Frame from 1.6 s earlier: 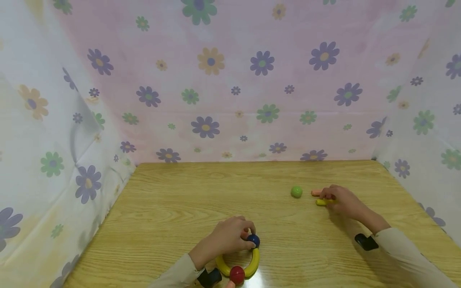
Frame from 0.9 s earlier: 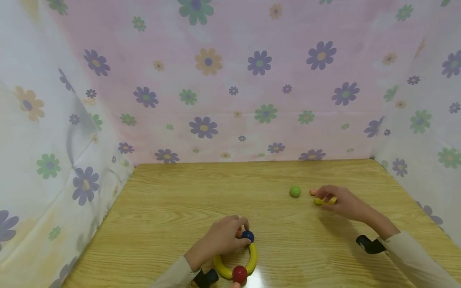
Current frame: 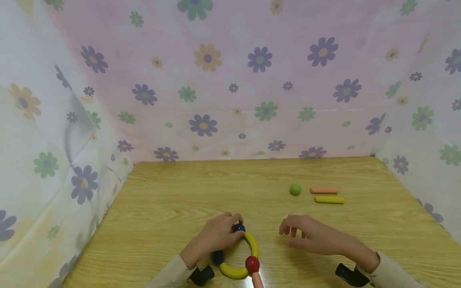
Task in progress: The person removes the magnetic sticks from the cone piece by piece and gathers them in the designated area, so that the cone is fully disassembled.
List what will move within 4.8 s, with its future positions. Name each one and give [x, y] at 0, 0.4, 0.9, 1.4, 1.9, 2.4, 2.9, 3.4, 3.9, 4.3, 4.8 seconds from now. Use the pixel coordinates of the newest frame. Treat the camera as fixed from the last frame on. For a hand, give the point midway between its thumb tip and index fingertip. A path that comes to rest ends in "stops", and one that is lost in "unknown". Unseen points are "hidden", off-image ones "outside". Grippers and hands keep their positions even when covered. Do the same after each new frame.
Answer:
straight orange magnetic stick: [258, 282] [281, 265] [278, 247] [277, 242] [278, 242] [292, 234] [311, 226] [327, 220] [341, 213] [343, 209] [335, 211]
curved yellow magnetic stick: [233, 273] [249, 268] [254, 261] [257, 264] [258, 265] [257, 266] [258, 265] [263, 262] stops
curved yellow magnetic stick: [253, 242] [247, 232] [245, 231] hidden hidden hidden hidden hidden hidden [241, 240] [241, 240]
curved orange magnetic stick: hidden [221, 253] [225, 262] [230, 270] [230, 271] [229, 272] [228, 272] [232, 280] [231, 281] [231, 280] [235, 282]
dark blue magnetic ball: [218, 257] [229, 265] [237, 270] [242, 274] [243, 275] [244, 277] [244, 277] [256, 281] stops
dark blue magnetic ball: [239, 229] [231, 228] [228, 231] [226, 235] [223, 239] [221, 241] [223, 251] [224, 262] stops
red magnetic ball: [252, 264] [259, 247] [257, 239] [258, 240] [258, 240] [256, 241] [255, 240] [252, 242] stops
left hand: [248, 230] [242, 230] [252, 239] [269, 247] [270, 246] [268, 247] [263, 244] [255, 241] stops
right hand: [288, 240] [278, 252] [276, 248] [276, 245] [277, 245] [291, 236] [310, 228] [323, 220] [337, 214] [338, 210] [331, 212]

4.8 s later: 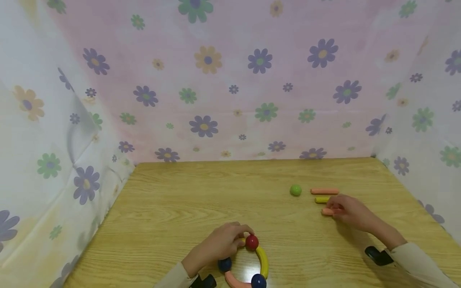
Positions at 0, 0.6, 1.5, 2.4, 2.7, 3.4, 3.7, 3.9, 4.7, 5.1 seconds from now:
curved yellow magnetic stick: [264, 261] [264, 259] [263, 252] [260, 233] [260, 233] [261, 234] [266, 230] [268, 231] [277, 232] [287, 232]
curved yellow magnetic stick: [241, 240] [239, 239] [237, 239] [237, 254] [240, 258] [242, 260] [241, 261] [240, 261] [240, 240] [235, 242]
curved orange magnetic stick: [235, 282] [237, 283] [243, 283] [267, 269] [271, 269] [274, 271] [275, 271] [275, 272] [277, 269] [272, 265]
dark blue magnetic ball: [259, 282] [260, 280] [263, 274] [273, 246] [276, 248] [278, 251] [281, 250] [281, 249] [283, 250] [278, 247]
dark blue magnetic ball: [225, 264] [225, 265] [227, 266] [247, 270] [252, 273] [254, 274] [255, 273] [255, 273] [258, 265] hidden
red magnetic ball: [251, 242] [250, 241] [248, 238] [243, 232] [243, 235] [245, 235] [241, 236] [241, 236] [245, 231] [240, 230]
left hand: [253, 241] [252, 240] [250, 237] [251, 237] [253, 238] [254, 240] [252, 241] [252, 241] [277, 260] [276, 266]
right hand: [331, 213] [327, 212] [315, 217] [274, 235] [262, 236] [260, 236] [266, 232] [269, 230] [282, 234] [288, 239]

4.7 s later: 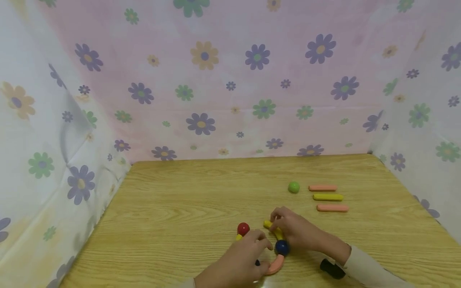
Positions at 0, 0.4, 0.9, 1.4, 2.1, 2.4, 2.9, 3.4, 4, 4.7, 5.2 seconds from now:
curved yellow magnetic stick: [276, 230] [285, 230] [284, 241] [284, 248] [285, 250] [295, 244] [307, 241] [327, 224] [345, 204] [353, 191] [356, 188]
curved yellow magnetic stick: [238, 238] [234, 240] [228, 237] [227, 233] [226, 231] [220, 230] stops
curved orange magnetic stick: [276, 266] [271, 263] [263, 261] [259, 258] hidden hidden hidden hidden hidden [247, 259] [246, 259]
dark blue magnetic ball: [282, 248] [277, 244] [271, 247] [266, 251] [263, 250] [258, 247] stops
red magnetic ball: [243, 230] [238, 228] [235, 223] [237, 217] [237, 217] [231, 216] stops
left hand: [275, 258] [275, 264] [273, 253] [270, 254] [271, 254] [265, 251] [265, 251] [264, 251] stops
right hand: [281, 232] [287, 237] [286, 246] [285, 254] [287, 254] [296, 248] [308, 244] [327, 227] [344, 207] [356, 192] [364, 190]

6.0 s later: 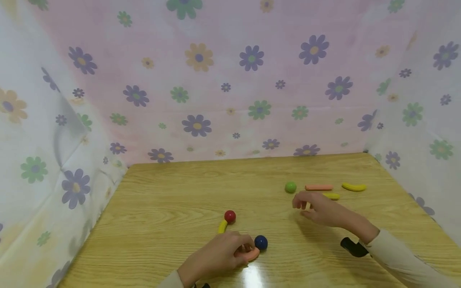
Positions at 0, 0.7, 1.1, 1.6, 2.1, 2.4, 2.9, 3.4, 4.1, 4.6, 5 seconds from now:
curved yellow magnetic stick: [222, 228] [213, 230] stops
dark blue magnetic ball: [261, 242] [259, 239] [261, 239] [261, 238] [270, 228] [274, 222] [275, 206] [272, 193] stops
red magnetic ball: [230, 216] [216, 222] stops
left hand: [258, 257] [250, 261] stops
right hand: [302, 212] [262, 244] [263, 244] [264, 243] [272, 233] [275, 227] [277, 210] [274, 195] [272, 191] stops

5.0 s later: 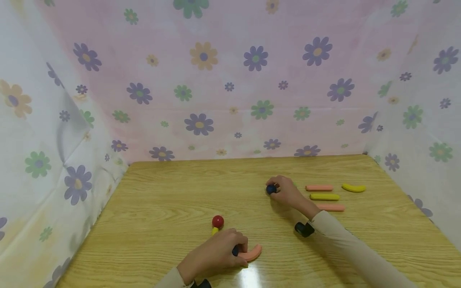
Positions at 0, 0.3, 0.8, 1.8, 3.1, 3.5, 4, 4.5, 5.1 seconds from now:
curved yellow magnetic stick: [215, 231] [215, 231] [215, 231] [215, 231] [226, 255] [230, 256] stops
curved orange magnetic stick: [251, 256] [252, 256] [251, 256] [252, 255] [253, 252] [257, 255] [273, 248] [291, 244] [321, 232]
red magnetic ball: [218, 222] [218, 222] [218, 222] [218, 222] [210, 232] stops
right hand: [273, 190] [274, 190] [276, 191] [282, 194] [255, 256] [259, 256] [275, 249] [290, 246] [317, 234]

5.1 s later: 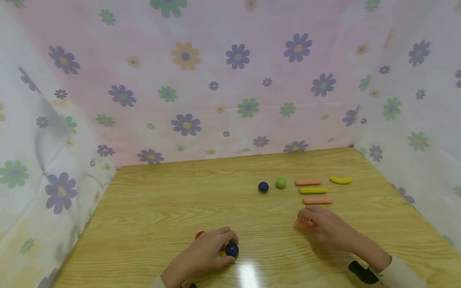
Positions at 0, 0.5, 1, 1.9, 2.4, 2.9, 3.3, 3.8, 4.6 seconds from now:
curved orange magnetic stick: [306, 225] [328, 209] [337, 197] [343, 191] stops
dark blue magnetic ball: [232, 250] [232, 250] [231, 249] [232, 250] [231, 249] [231, 248] [232, 243] [232, 242] [241, 237]
left hand: [241, 256] [241, 254] [241, 255] [241, 254] [239, 252] [221, 257] stops
right hand: [305, 227] [329, 211] [339, 198] [349, 191] [337, 188] [299, 206] [266, 228] [235, 245] [243, 242]

